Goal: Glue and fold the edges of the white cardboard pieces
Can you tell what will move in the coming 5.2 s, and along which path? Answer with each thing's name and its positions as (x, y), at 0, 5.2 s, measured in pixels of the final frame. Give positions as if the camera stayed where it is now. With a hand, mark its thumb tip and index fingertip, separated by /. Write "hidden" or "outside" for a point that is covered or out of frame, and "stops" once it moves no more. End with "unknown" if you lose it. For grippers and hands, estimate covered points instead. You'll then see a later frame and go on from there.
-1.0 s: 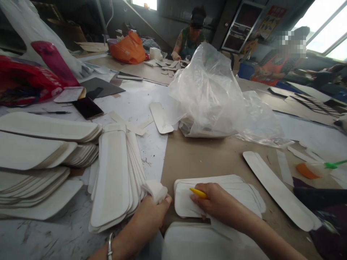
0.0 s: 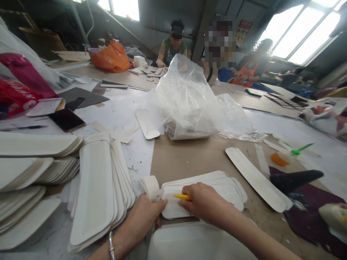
yellow-handled glue brush: (185, 197) (208, 196)
right hand: (183, 200)/(188, 205) (201, 189)/(205, 195)

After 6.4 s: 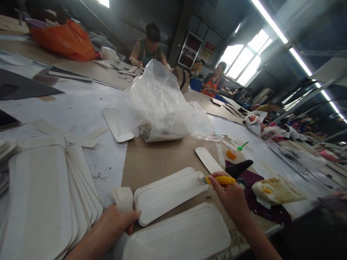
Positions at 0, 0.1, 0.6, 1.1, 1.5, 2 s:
yellow-handled glue brush: (216, 180) (210, 183) (198, 183) (215, 176) (209, 181) (195, 186)
right hand: (206, 179)/(208, 181) (204, 180)/(206, 183) (194, 177)/(196, 181) (209, 172)/(211, 176) (199, 178)/(201, 181) (188, 182)/(190, 185)

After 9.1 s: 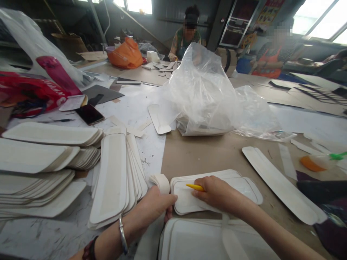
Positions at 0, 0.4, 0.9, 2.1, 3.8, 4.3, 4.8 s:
yellow-handled glue brush: (197, 188) (196, 188) (261, 191) (266, 184) hidden outside outside
bundle of white fabric strips: (160, 184) (164, 182) (166, 182) (165, 183) (127, 198) (131, 209) hidden
white rounded cardboard piece: (211, 194) (211, 194) (211, 194) (211, 197) (226, 229) (219, 242) (210, 236)
single white fabric strip: (226, 224) (236, 223) (213, 198) (211, 197) (226, 234) (220, 247) (210, 237)
left hand: (179, 197)/(173, 212) (180, 195)/(176, 209) (183, 196)/(174, 214) (184, 196)/(173, 213) (154, 205)/(152, 212) (156, 216)/(152, 228) unknown
right hand: (196, 192)/(199, 196) (195, 192)/(197, 195) (254, 194)/(256, 199) (257, 184)/(260, 192) unknown

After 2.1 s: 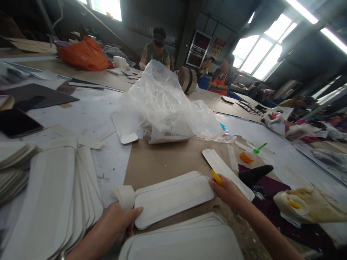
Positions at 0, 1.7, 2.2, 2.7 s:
yellow-handled glue brush: (217, 178) hidden (281, 250) (262, 259)
bundle of white fabric strips: (125, 197) (64, 228) (68, 241) hidden
white rounded cardboard piece: (175, 200) (177, 228) (170, 243) (169, 240)
single white fabric strip: (175, 201) (175, 233) (170, 247) (168, 241)
left hand: (146, 206)/(133, 229) (101, 226)/(102, 235) (103, 238)/(100, 256) unknown

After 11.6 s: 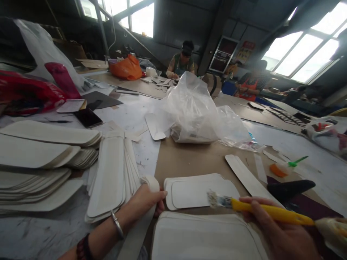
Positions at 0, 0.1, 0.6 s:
yellow-handled glue brush: (255, 208) (228, 201) (207, 192)
bundle of white fabric strips: (151, 185) (153, 184) (158, 179)
right hand: (245, 206)/(240, 201) (227, 199)/(223, 196) (203, 188)/(202, 189)

